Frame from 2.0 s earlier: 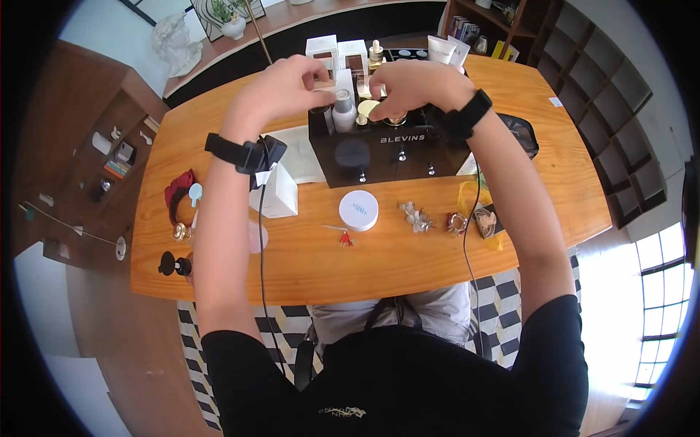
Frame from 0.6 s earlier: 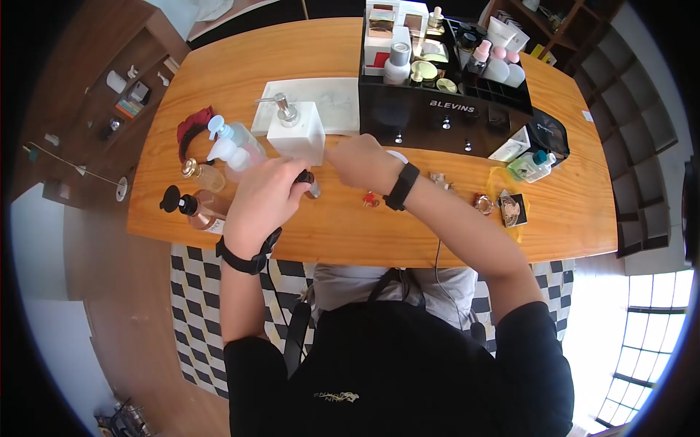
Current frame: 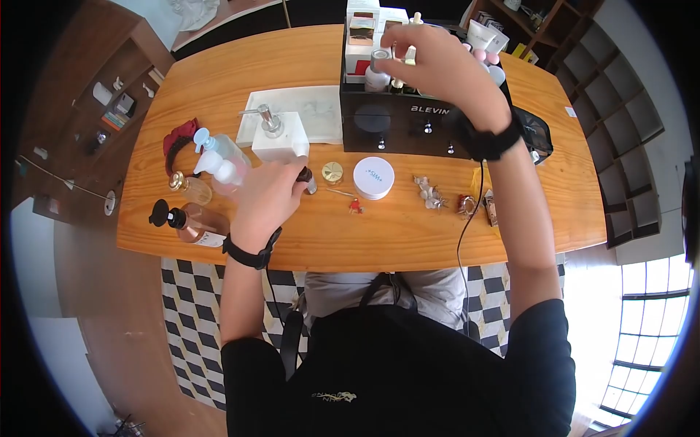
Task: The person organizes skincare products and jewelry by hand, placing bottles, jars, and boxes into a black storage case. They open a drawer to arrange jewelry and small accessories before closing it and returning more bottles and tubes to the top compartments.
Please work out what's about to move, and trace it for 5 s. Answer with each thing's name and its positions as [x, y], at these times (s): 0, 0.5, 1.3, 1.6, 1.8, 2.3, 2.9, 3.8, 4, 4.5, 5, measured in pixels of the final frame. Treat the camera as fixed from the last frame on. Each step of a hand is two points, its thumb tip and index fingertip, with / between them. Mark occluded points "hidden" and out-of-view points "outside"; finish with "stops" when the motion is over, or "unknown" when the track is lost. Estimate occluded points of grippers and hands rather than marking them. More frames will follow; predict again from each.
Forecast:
white bottle with silver cap: [377, 71] [354, 47] [286, 197] [293, 198] [294, 197] [295, 188] stops
wide brown jar with gold lid: [405, 76] [405, 76] [405, 76] [405, 76] [405, 76] [405, 76] [404, 80] [390, 115] [330, 202] [323, 197] [332, 197]
tiny dark bottle with gold cap: [397, 85] [397, 85] [397, 85] [397, 85] [397, 85] [397, 85] [397, 85] [335, 61] [263, 166] [277, 209] [284, 204]
left hand: [297, 185]/[300, 169] [278, 198]/[274, 176] [263, 237]/[253, 219] [279, 228]/[270, 205] [287, 222]/[278, 195] [295, 233]/[284, 205] [368, 116]/[363, 92] [333, 61]/[322, 55] [252, 169]/[245, 163] [275, 212]/[268, 208] [286, 212]/[276, 202]
right hand: [378, 69]/[383, 51] [350, 51]/[355, 31] [291, 196]/[293, 192] [296, 193]/[296, 187] [300, 193]/[299, 183] [356, 32]/[372, 19] [388, 80]/[407, 64] [396, 113]/[405, 95] [339, 204]/[340, 186] [330, 198]/[330, 187] [417, 77]/[412, 63]

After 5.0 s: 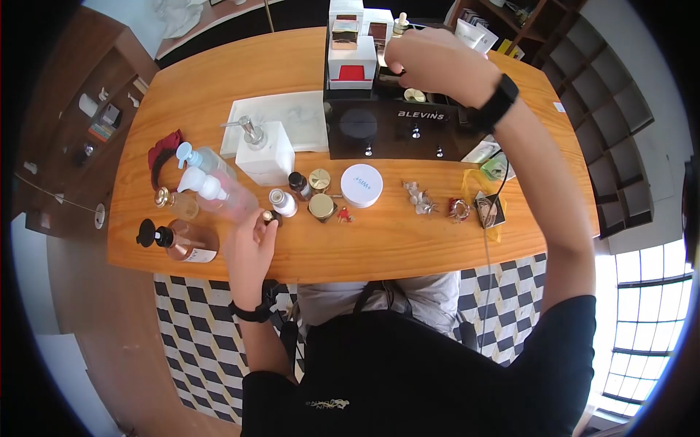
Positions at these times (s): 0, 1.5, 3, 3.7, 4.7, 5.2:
small square perfume bottle: [345, 34] [345, 34] [236, 245] [250, 237] stops
square cream jar with gold lid: [398, 61] [398, 61] [398, 61] [398, 61] [391, 71] [286, 249]
left hand: [274, 225]/[263, 215] [275, 258]/[264, 253] [235, 260]/[231, 260] [242, 263]/[237, 263] [256, 265]/[248, 263] [258, 264]/[250, 259]
right hand: [404, 81]/[399, 66] [303, 223]/[295, 215] [245, 253]/[249, 236] [260, 184]/[270, 161] [400, 84]/[396, 59] [304, 250]/[296, 231]

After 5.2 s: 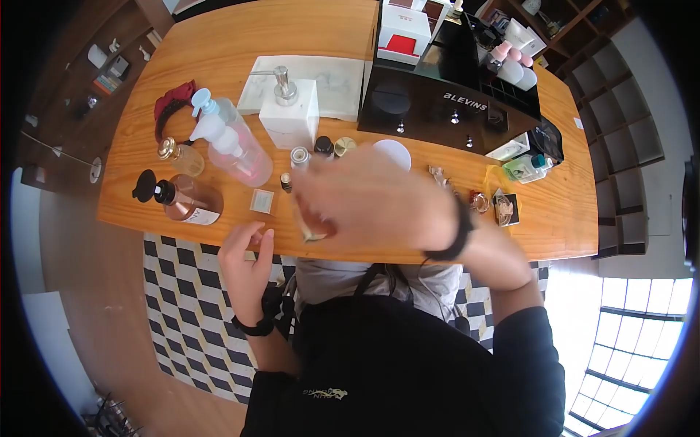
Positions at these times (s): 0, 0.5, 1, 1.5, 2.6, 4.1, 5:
square cream jar with gold lid: [313, 219] [286, 217] [292, 204] stops
white box with red panel: [404, 35] [404, 35] [404, 35] [401, 32] [362, 220] [340, 217] [340, 217]
tall white box with brown panel: [434, 11] [434, 11] [434, 11] [434, 11] [434, 11] [434, 24] [465, 173]
tall white box with brown panel: outside outside outside outside outside [415, 2] [418, 6]
left hand: [268, 233]/[259, 226] [262, 236]/[254, 230] [263, 234]/[255, 229] [264, 237]/[255, 230] [273, 231]/[265, 224] [396, 8]/outside [416, 7]/outside
right hand: [332, 222]/[326, 200] [301, 226]/[294, 203] [334, 169]/[343, 134] [397, 45]/[408, 16] [376, 242]/[374, 185] [433, 8]/outside [445, 193]/[458, 152]

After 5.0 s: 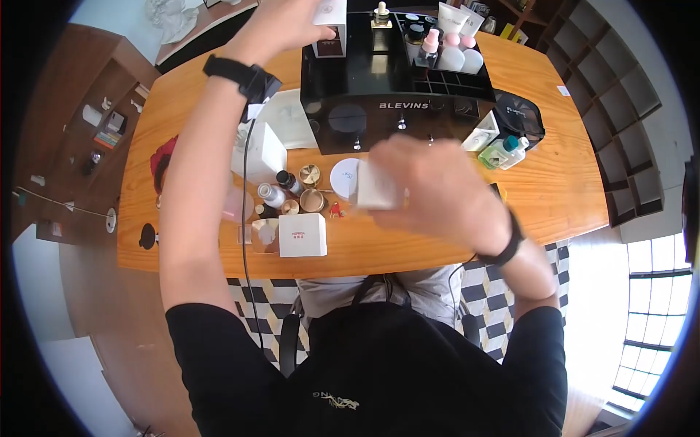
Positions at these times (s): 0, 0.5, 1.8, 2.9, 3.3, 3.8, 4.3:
tall white box with brown panel: [378, 186] [379, 208] stops
tall white box with brown panel: [329, 28] [333, 194] [346, 224] [336, 220] stops
gold dropper bottle: [381, 17] hidden [381, 20] [403, 229] [394, 209] [402, 209] [402, 209]
left hand: [327, 30]/outside [308, 216]/[335, 156] [349, 250]/[350, 211] [337, 255]/[326, 226] [336, 256]/[326, 229] [321, 252]/[310, 224] [371, 260]/[368, 234]
right hand: [379, 205]/[382, 164] [377, 223]/[383, 200] [377, 15]/[379, 9] [412, 240]/[415, 229] [400, 217]/[406, 209] [486, 189]/[495, 165] [484, 212]/[485, 184]

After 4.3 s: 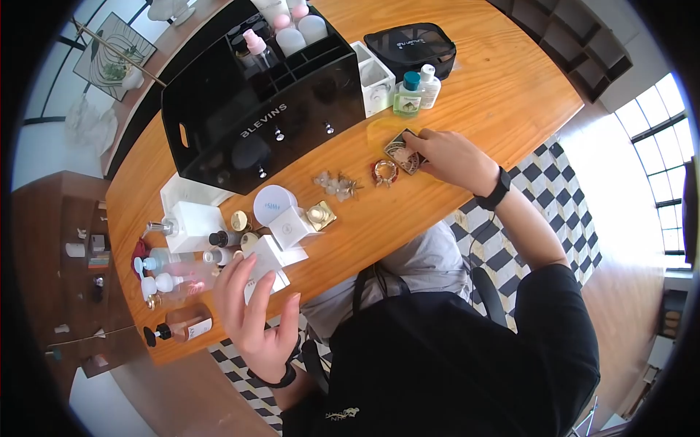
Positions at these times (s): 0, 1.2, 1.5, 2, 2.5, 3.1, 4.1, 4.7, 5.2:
black card with jewelry: [407, 151] [366, 148] stops
slim dark brown cosmetic bottle: hidden [245, 60] [378, 72] [418, 119] stops
frosted white squeeze bottle: [313, 29] [313, 29] [313, 29] [313, 29] [313, 29] [310, 31] [453, 108] [447, 109] [447, 109]
frosted white squeeze bottle: [291, 42] [291, 42] [291, 42] [291, 42] [291, 42] [291, 42] [293, 35] [456, 114] [445, 112]
left hand: [289, 292]/[268, 273] [278, 304]/[258, 288] [279, 307]/[258, 292] [281, 307]/[266, 297] [275, 299]/[258, 286] [196, 149]/[181, 117] [274, 30]/[286, 12] [451, 100]/[452, 101] [433, 118]/[432, 116]
right hand: [425, 166]/[410, 137] [253, 66]/[257, 50] [379, 80]/[369, 50] [423, 122]/[420, 108] [368, 50]/[368, 35] [313, 30]/[310, 19] [460, 108]/[463, 105] [475, 117]/[479, 93] [498, 141]/[501, 123]

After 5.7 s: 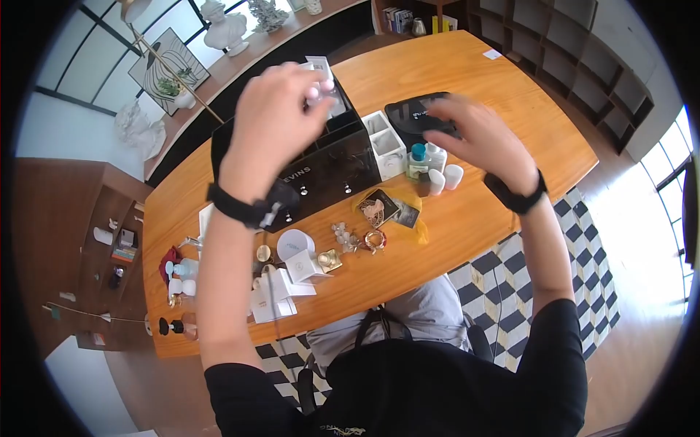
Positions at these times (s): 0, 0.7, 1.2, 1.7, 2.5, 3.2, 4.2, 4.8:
clear bottle with round pink cap: [330, 88] [332, 86] [490, 164] [492, 168] [474, 165] stops
clear bottle with round pink cap: [315, 95] [320, 105] [344, 107] [485, 177] [463, 164] hidden [461, 164] [461, 164]
clear spray bottle with pink top: [292, 117] [292, 117] [292, 117] [292, 117] [292, 117] [292, 120] [433, 196] hidden
reddish bottle with black cap: hidden hidden hidden [302, 106] [302, 106] [301, 101] [467, 183] [447, 194]
left hand: [329, 107]/[321, 88] [308, 97]/[313, 93] [342, 93]/[341, 87] [479, 159]/[482, 154] [456, 154]/[456, 142] [287, 115]/[281, 112] [432, 190]/[428, 191] [422, 183]/[422, 169]
right hand: [429, 135]/[431, 113] [337, 77]/[335, 70] [497, 159]/[498, 150] [488, 170]/[488, 166] [479, 162]/[479, 142] [301, 106]/[291, 91] [467, 174]/[470, 160] [452, 191]/[450, 175]

